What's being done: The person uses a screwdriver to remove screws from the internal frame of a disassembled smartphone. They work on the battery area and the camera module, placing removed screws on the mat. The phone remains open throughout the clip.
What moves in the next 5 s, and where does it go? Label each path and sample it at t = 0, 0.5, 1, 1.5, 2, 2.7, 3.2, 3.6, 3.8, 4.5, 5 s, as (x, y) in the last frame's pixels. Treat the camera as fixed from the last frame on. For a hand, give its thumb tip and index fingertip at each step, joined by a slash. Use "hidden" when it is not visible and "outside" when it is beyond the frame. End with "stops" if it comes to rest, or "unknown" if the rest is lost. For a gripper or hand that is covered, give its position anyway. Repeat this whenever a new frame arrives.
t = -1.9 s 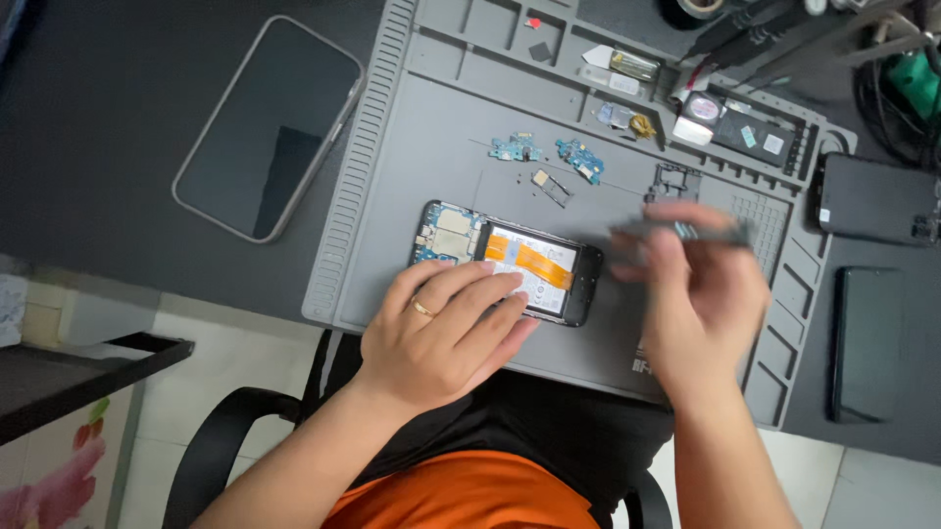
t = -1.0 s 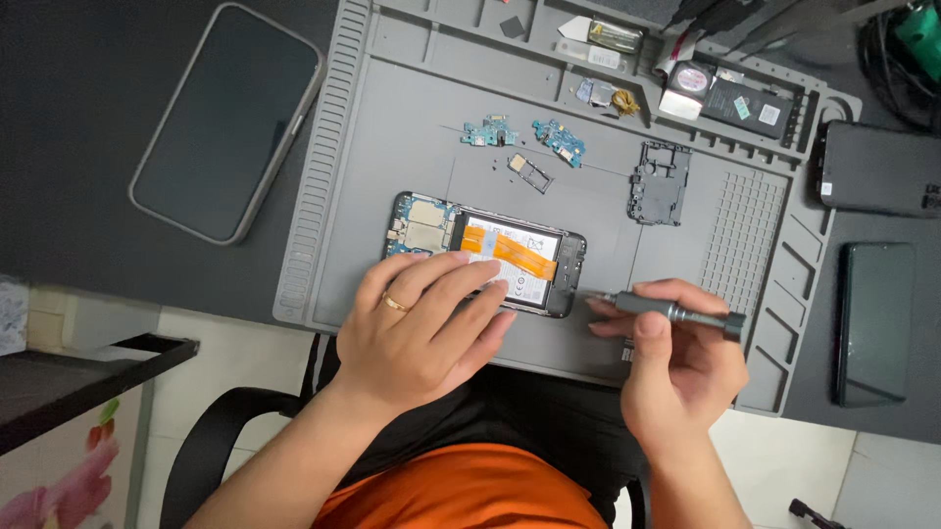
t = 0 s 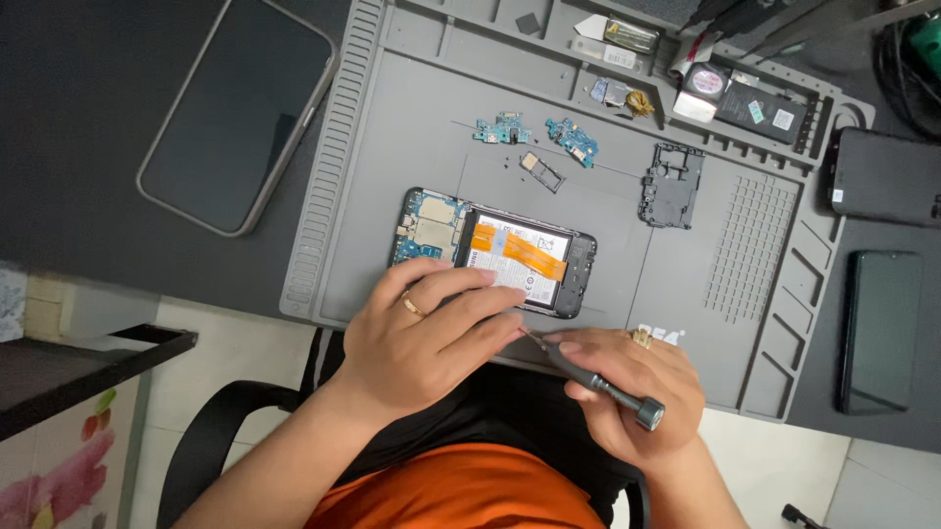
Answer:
gray precision screwdriver: (600, 384) (598, 380) (631, 352) (711, 310) (710, 305) (760, 331) (763, 262) (694, 180) (718, 182) (720, 284) (699, 358)
opened smartphone with exposed battery: (496, 253) (496, 253) (496, 253) (496, 253) (508, 256) (577, 249) (499, 280) (500, 294) stops
black plastic motherboard cover: (670, 185) (670, 185) (670, 185) (670, 185) (670, 185) (670, 185) (670, 185) (670, 185) (665, 186) (695, 288) (688, 329)
left hand: (520, 317)/(510, 322) (524, 317)/(509, 324) (530, 323)/(512, 328) (530, 154)/(533, 152) (574, 346)/(602, 223) (658, 239)/(622, 209) (450, 273)/(425, 182) (504, 308)/(501, 253) (497, 304)/(490, 254) (497, 305)/(492, 261) (538, 340)/(528, 290)
right hand: (578, 382)/(570, 354) (576, 380)/(573, 353) (604, 358)/(595, 335) (707, 309)/(681, 292) (710, 308)/(679, 288) (790, 321)/(749, 318) (733, 248)/(712, 268) (643, 205)/(695, 231) (674, 194)/(714, 240) (701, 298)/(720, 251) (664, 383)/(706, 284)

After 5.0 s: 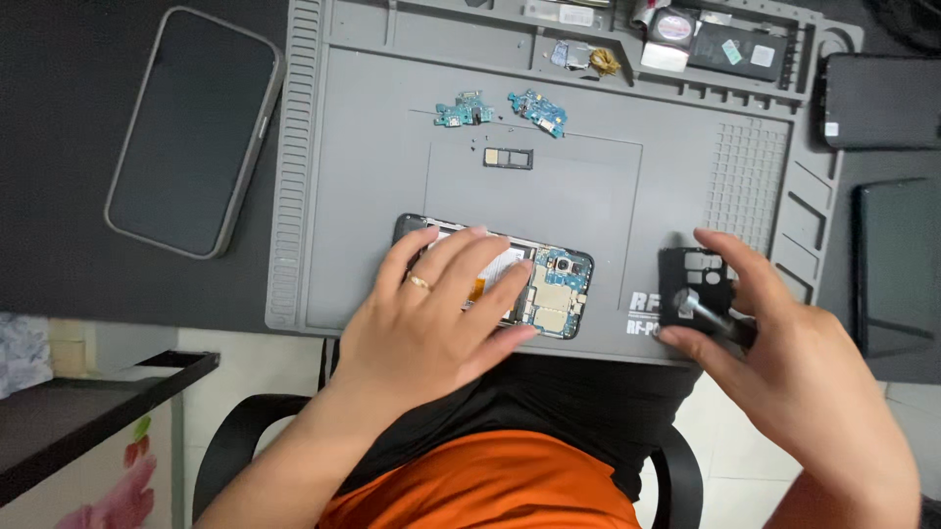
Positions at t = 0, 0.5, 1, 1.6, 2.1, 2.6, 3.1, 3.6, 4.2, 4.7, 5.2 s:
gray precision screwdriver: (709, 317) (706, 310) (577, 306) (577, 305) (606, 344) (597, 376) (594, 372) (574, 405) (688, 337) (599, 370) (685, 324)
black plastic motherboard cover: (694, 289) (669, 298) (565, 295) (559, 292) (556, 290) (561, 292) (561, 293) (561, 293) (562, 297) (564, 289) (544, 227)
left hand: (536, 321)/(519, 271) (539, 339)/(538, 290) (489, 321)/(523, 234) (489, 322)/(541, 268) (518, 310)/(541, 270) (549, 309)/(554, 263) (543, 305)/(558, 255) (541, 302)/(557, 253) (558, 301)/(559, 249) (571, 308)/(578, 253) (583, 321)/(568, 226)
right hand: (674, 347)/(708, 240) (637, 350)/(686, 256) (537, 343)/(571, 255) (526, 350)/(569, 247) (582, 332)/(597, 274) (602, 337)/(586, 297) (613, 366)/(581, 294) (605, 375)/(557, 326) (642, 322)/(599, 308) (632, 359)/(586, 287) (641, 307)/(607, 284)

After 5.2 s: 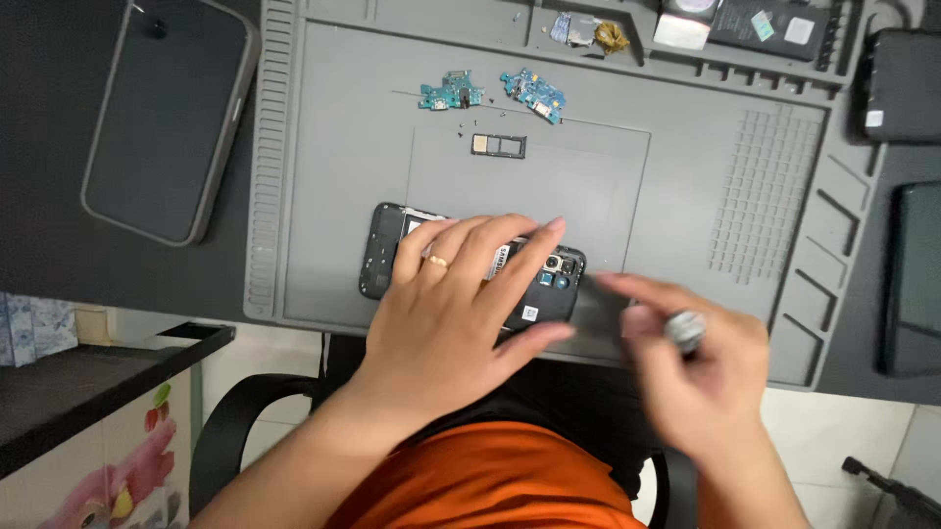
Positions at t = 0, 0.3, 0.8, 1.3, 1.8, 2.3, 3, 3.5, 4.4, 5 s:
gray precision screwdriver: (685, 334) (725, 335) (657, 91) (599, 98) (608, 105) (625, 240) (618, 284) (644, 285) (663, 352) (607, 329)
opened smartphone with exposed battery: (472, 269) (471, 261) (460, 234) stops
left hand: (572, 327)/(559, 225) (517, 313)/(538, 229) (531, 328)/(532, 255) (534, 316)/(532, 250) (530, 310)/(532, 251) (528, 309)/(533, 255) (532, 326)/(513, 289) (529, 325)/(517, 290) (526, 314)/(514, 257) (529, 311)/(515, 250)
right hand: (639, 312)/(604, 287) (753, 315)/(646, 281) (643, 62)/(598, 89) (579, 81)/(558, 88) (584, 90)/(563, 98) (622, 234)/(593, 227) (613, 280)/(574, 265) (643, 287)/(610, 259) (641, 359)/(641, 319) (584, 331)/(582, 298)

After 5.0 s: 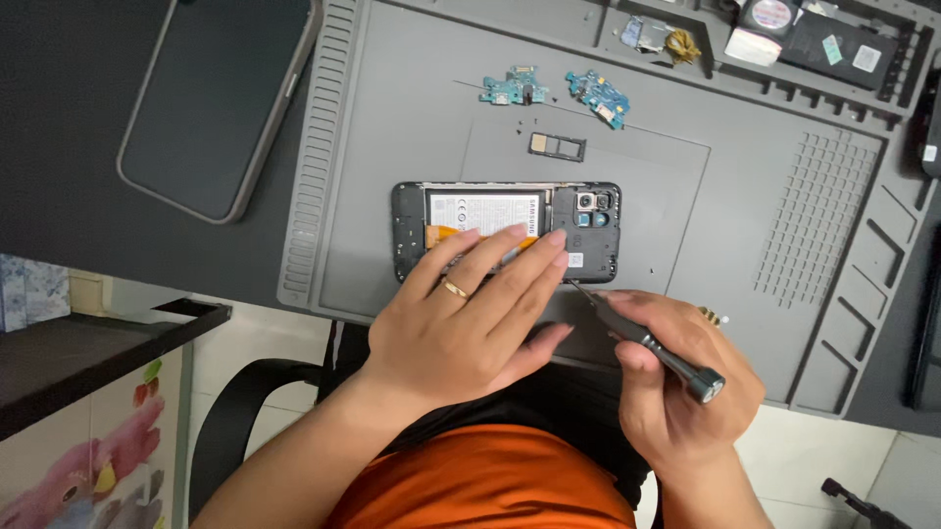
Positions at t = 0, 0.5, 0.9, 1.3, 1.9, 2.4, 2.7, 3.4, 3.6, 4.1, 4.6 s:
gray precision screwdriver: (654, 347) (643, 347) (654, 347) (634, 353) (769, 335) (767, 341) (765, 340) (661, 344) (663, 339) (674, 325) (691, 333)
opened smartphone with exposed battery: (506, 232) (505, 234) (505, 234) (505, 234) (502, 234) (504, 231) (507, 236) (494, 284) (494, 284) (496, 291) (486, 298)
black plastic motherboard cover: (588, 232) (588, 232) (588, 232) (588, 232) (588, 232) (588, 232) (588, 232) (577, 297) (577, 295) (577, 300) (576, 310)
left hand: (573, 322)/(562, 258) (571, 318)/(561, 257) (562, 316)/(540, 262) (559, 321)/(550, 282) (559, 300)/(548, 210) (592, 270)/(600, 206) (598, 275)/(584, 224) (577, 339)/(550, 304) (578, 343)/(549, 302) (567, 362)/(574, 265) (544, 349)/(529, 257)
right hand: (632, 347)/(626, 311) (620, 335)/(612, 304) (637, 341)/(623, 305) (615, 343)/(610, 314) (780, 331)/(717, 342) (839, 336)/(719, 333) (833, 337)/(722, 332) (578, 356)/(611, 264) (584, 346)/(592, 315) (595, 327)/(616, 259) (605, 315)/(622, 279)

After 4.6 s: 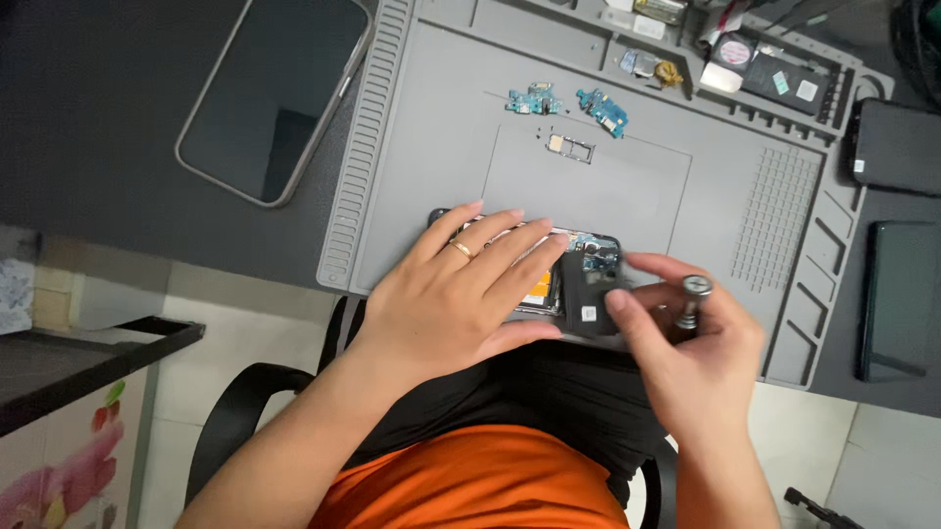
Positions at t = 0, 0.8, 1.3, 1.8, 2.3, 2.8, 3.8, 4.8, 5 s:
gray precision screwdriver: (692, 304) (663, 315) (633, 312) (639, 317) (617, 298) (634, 310) (601, 372) (614, 321) (645, 314)
left hand: (567, 322)/(560, 235) (568, 321)/(557, 237) (570, 322)/(554, 239) (570, 324)/(551, 239) (567, 322)/(551, 240) (565, 349)/(569, 270) (593, 339)/(593, 290) (605, 344)/(593, 294) (608, 341)/(595, 289)
right hand: (617, 294)/(631, 262) (622, 285)/(631, 252) (622, 280)/(616, 257) (627, 280)/(623, 260) (619, 298)/(614, 240) (606, 297)/(623, 248) (631, 355)/(610, 293) (635, 308)/(612, 252) (648, 299)/(624, 254)

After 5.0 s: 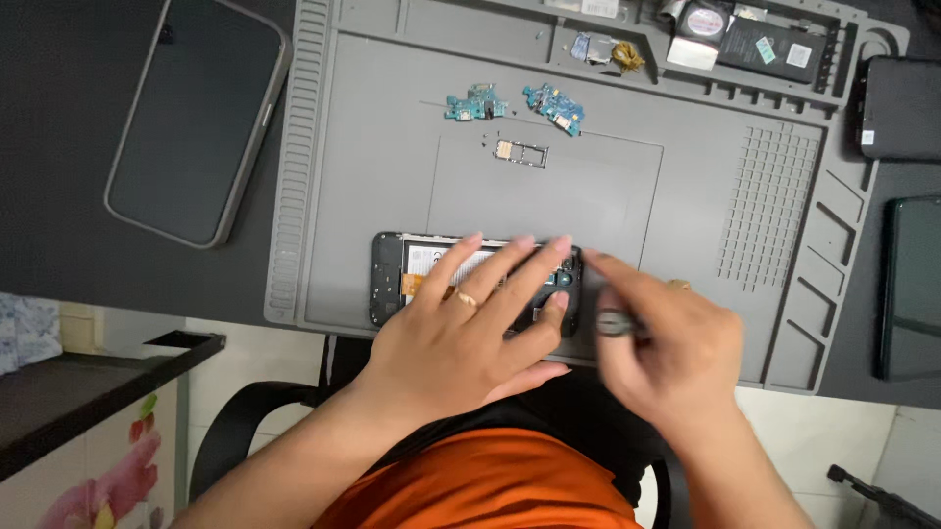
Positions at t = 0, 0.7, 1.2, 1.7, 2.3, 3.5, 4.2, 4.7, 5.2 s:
gray precision screwdriver: (617, 323) (737, 298) (659, 366) (652, 377) (663, 356) (669, 368) (640, 312) (643, 301) (638, 299)
left hand: (575, 357)/(553, 305) (568, 354)/(554, 317) (558, 374)/(539, 323) (565, 368)/(538, 329) (580, 365)/(559, 309) (574, 366)/(562, 313) (565, 328)/(572, 256) (567, 335)/(566, 255) (563, 330)/(563, 256)
right hand: (621, 305)/(591, 259) (784, 297)/(711, 278) (649, 357)/(617, 336) (634, 357)/(603, 351) (661, 343)/(621, 321) (673, 345)/(621, 336) (588, 328)/(593, 351) (589, 321)/(614, 353) (589, 322)/(604, 351)

